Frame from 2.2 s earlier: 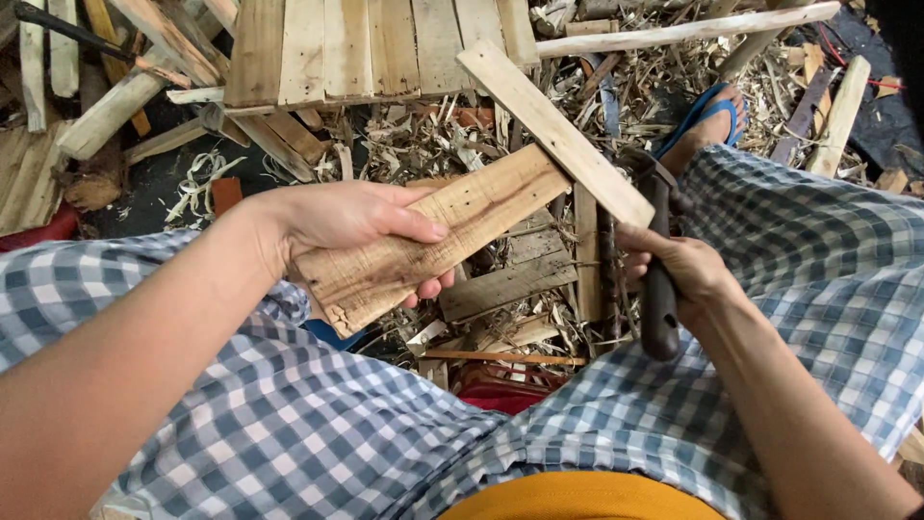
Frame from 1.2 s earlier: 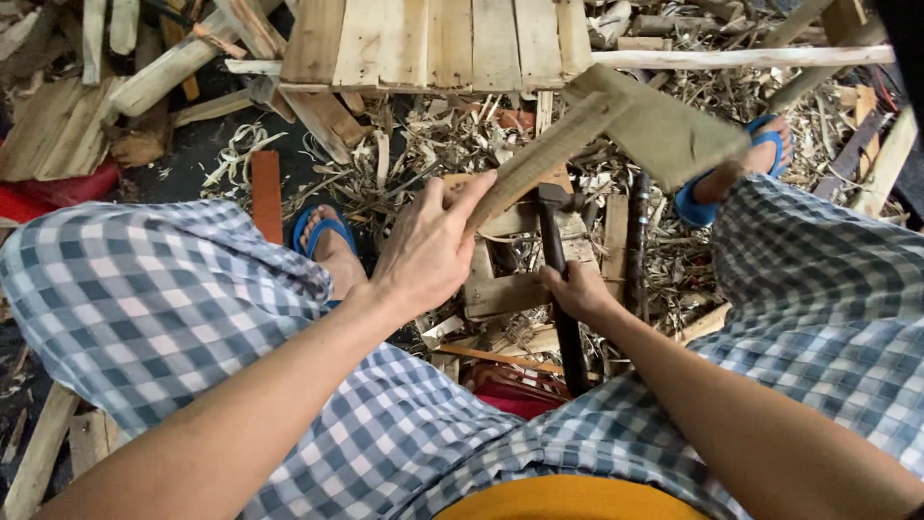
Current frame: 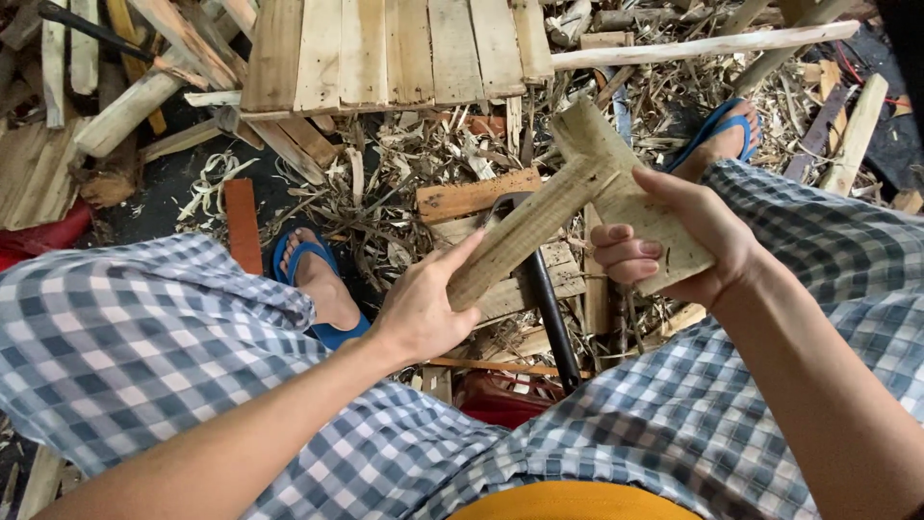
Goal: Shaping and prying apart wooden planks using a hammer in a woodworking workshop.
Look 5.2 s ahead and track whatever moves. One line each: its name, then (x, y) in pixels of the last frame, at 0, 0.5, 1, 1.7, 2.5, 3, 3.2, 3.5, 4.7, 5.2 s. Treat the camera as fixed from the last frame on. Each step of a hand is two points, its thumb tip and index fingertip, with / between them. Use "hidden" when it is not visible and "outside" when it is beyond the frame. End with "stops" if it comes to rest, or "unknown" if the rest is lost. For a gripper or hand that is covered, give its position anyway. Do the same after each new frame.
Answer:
thick brown-grained wooden plank: (523, 234) (510, 253) (526, 239) (529, 203) (526, 211) (376, 300) stops
thin pale wooden plank: (632, 198) (628, 224) (634, 199) (633, 154) (616, 178) (538, 221) (534, 238) (593, 279) (588, 224) (563, 213)
left hand: (469, 306)/(483, 226) (448, 330)/(482, 248) (489, 319)/(493, 242) (506, 295)/(500, 246) (511, 272)/(477, 233) (529, 186)/(512, 214) (518, 182)/(503, 224) (567, 138)/(546, 169) (563, 244)/(579, 264) (541, 224)/(562, 234)
right hand: (644, 152)/(584, 206) (629, 218)/(594, 229) (640, 169)/(597, 202) (649, 147)/(615, 134) (643, 151)/(598, 188) (519, 158)/(529, 198) (502, 178)/(513, 216) (612, 234)/(606, 244) (612, 188)/(601, 204) (604, 218)/(587, 223)

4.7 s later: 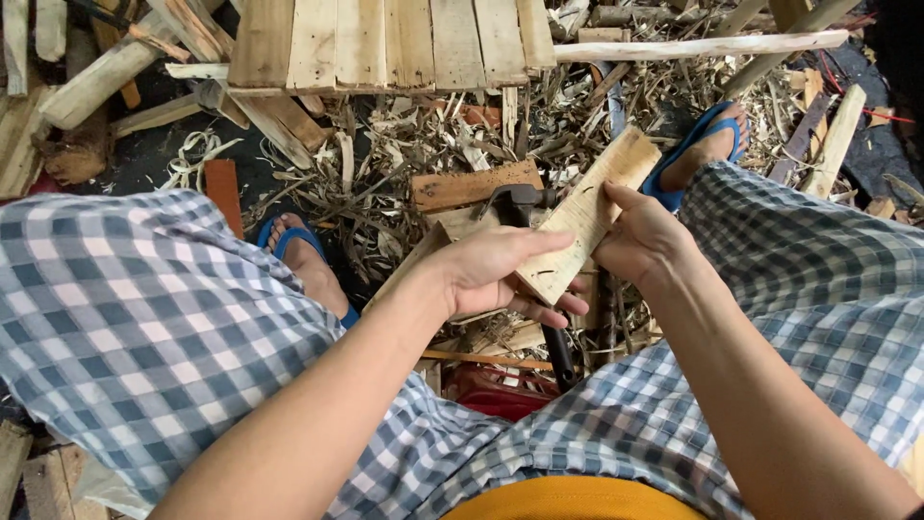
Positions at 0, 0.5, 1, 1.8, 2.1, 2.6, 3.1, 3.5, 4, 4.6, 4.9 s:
thin pale wooden plank: (589, 214) (568, 200) (539, 200) (550, 195) (544, 204) (537, 208) (469, 160) (463, 156) (521, 202) (480, 236) (464, 233)
left hand: (571, 230)/(581, 253) (547, 210)/(564, 223) (527, 205)/(548, 225) (509, 187)/(545, 213) (515, 193)/(555, 218) (512, 181)/(559, 209) (492, 173)/(474, 169) (488, 186)/(475, 179) (475, 204)/(463, 178) (475, 245)/(473, 252) (462, 246)/(459, 250)
right hand: (611, 180)/(598, 197) (607, 208)/(587, 214) (542, 259)/(538, 245) (552, 229)/(551, 213) (538, 238)/(548, 217) (545, 241)/(541, 220) (616, 233)/(608, 194) (586, 225)/(583, 216) (607, 204)/(606, 198) (575, 179)/(574, 191) (527, 284)/(571, 273)

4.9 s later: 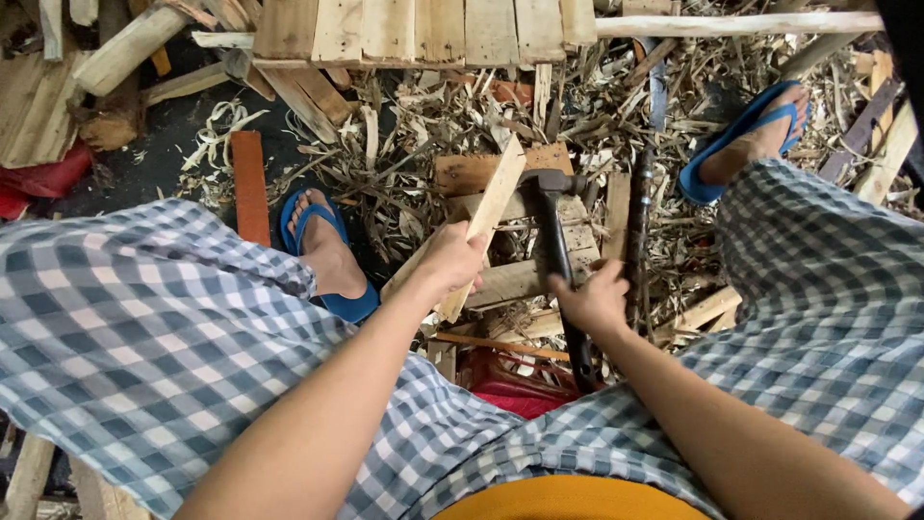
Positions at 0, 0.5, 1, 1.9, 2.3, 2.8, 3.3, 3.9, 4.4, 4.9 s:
black-handled claw hammer: (559, 272) (594, 255) (579, 239) (563, 244) (606, 270) (602, 282) (708, 240) (792, 217) (755, 269) (657, 282)
thin pale wooden plank: (484, 224) (493, 212) (501, 212) (503, 212) (518, 188) (517, 174) (512, 171) (518, 171) (514, 172) (482, 189)
left hand: (481, 238)/(477, 241) (493, 237)/(483, 224) (504, 249)/(500, 239) (510, 262)/(505, 253) (504, 225)/(503, 219) (490, 212)/(488, 196) (491, 216)/(487, 199) (493, 212)/(494, 189) (485, 209)/(485, 206) (481, 224)/(461, 190)
right hand: (547, 278)/(593, 269) (567, 282)/(578, 277) (550, 255)/(552, 270) (544, 257)/(548, 273) (582, 259)/(580, 282) (574, 266)/(580, 289) (651, 194)/(652, 231) (741, 160)/(725, 193) (710, 216)/(714, 245) (619, 257)/(629, 287)

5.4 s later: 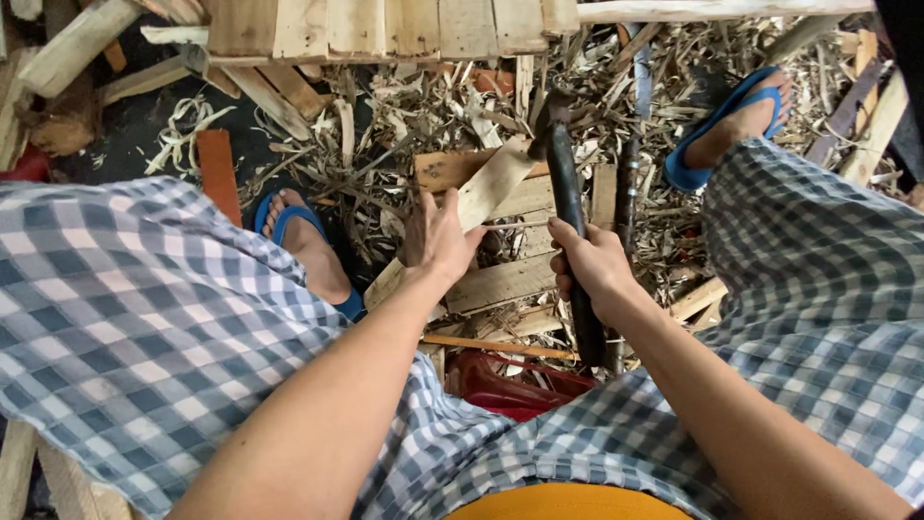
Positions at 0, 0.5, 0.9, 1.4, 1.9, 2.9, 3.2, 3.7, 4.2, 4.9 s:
black-handled claw hammer: (572, 224) (572, 202) (630, 203) (616, 161) hidden (560, 301) (550, 345) stops
thin pale wooden plank: (479, 195) (495, 215) (507, 213) (509, 214) (498, 211) (498, 116) (518, 98) (599, 130) (565, 195) (538, 224)
left hand: (482, 228)/(457, 196) (506, 255)/(472, 215) (496, 230)/(461, 220) (529, 264)/(478, 218) (479, 215)/(484, 259) (520, 184)/(457, 147) (530, 194)/(464, 144) (584, 209)/(532, 161) (584, 146)/(567, 150) (557, 146)/(555, 141)
right hand: (556, 223)/(560, 246) (568, 202)/(571, 230) (559, 215)/(559, 247) (572, 197)/(569, 232) (557, 215)/(557, 246) (542, 285)/(554, 270) (542, 278)/(551, 263) (667, 63)/(621, 56) (622, 122)/(597, 109) (566, 170)/(565, 114)

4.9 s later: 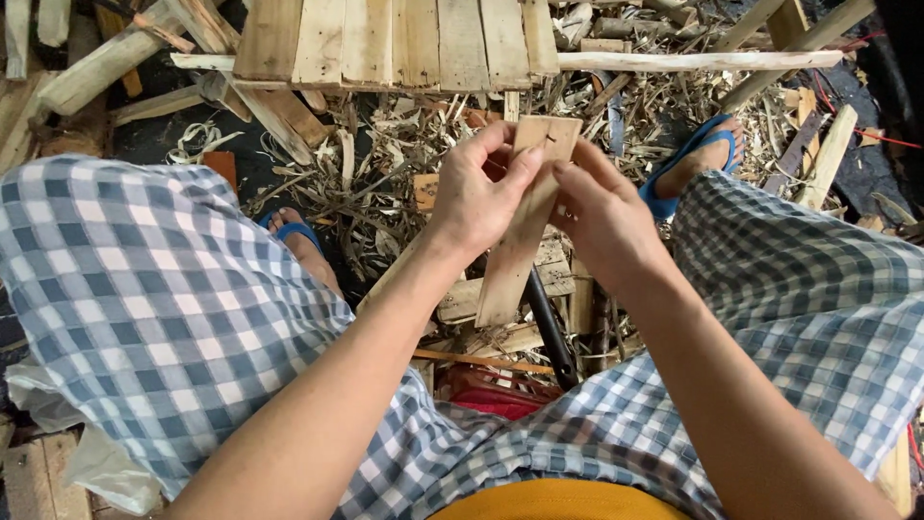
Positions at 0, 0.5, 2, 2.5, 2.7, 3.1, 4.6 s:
thin pale wooden plank: (525, 220) (550, 228) (608, 216) (585, 254) (588, 254) (586, 236) (599, 177)
left hand: (542, 149)/(541, 145) (497, 141)/(493, 140) (488, 78)/(495, 96) (381, 74)/(387, 44) (419, 85)/(421, 49) (476, 105)/(475, 54) (516, 199)/(539, 191)
right hand: (551, 168)/(550, 122) (527, 200)/(523, 210) (621, 170)/(606, 173) (589, 201)/(589, 203) (593, 203)/(591, 204) (596, 187)/(597, 192) (642, 172)/(588, 161)

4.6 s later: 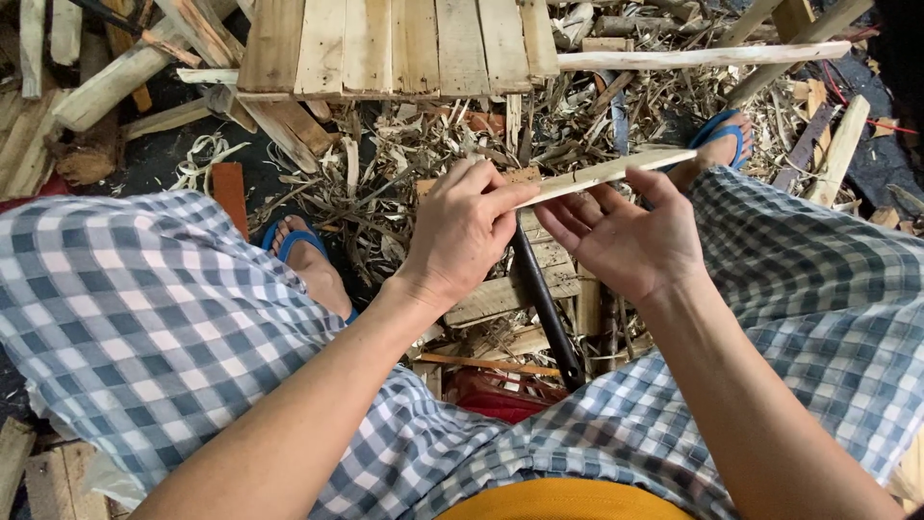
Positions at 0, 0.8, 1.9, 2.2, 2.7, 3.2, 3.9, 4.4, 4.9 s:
black-handled claw hammer: (539, 289) (539, 289) (586, 259) (602, 254) (562, 214) (563, 215) (556, 231) (559, 240) (557, 206)
thin pale wooden plank: (592, 178) (491, 172) (469, 91) (455, 113) (472, 155) (471, 155) (473, 154) (456, 139) (478, 132)
left hand: (510, 202)/(532, 193) (495, 129)/(488, 158) (433, 56)/(425, 53) (449, 76)/(437, 69) (472, 131)/(455, 77) (482, 132)/(464, 95) (473, 126)/(467, 110) (450, 94)/(434, 69) (488, 126)/(487, 82)
right hand: (634, 172)/(582, 162) (546, 174)/(525, 161) (574, 276)/(580, 274) (584, 266)/(585, 277) (553, 224)/(548, 260) (552, 229)/(552, 264) (546, 233)/(544, 271) (549, 237)/(545, 275) (554, 188)/(543, 225)

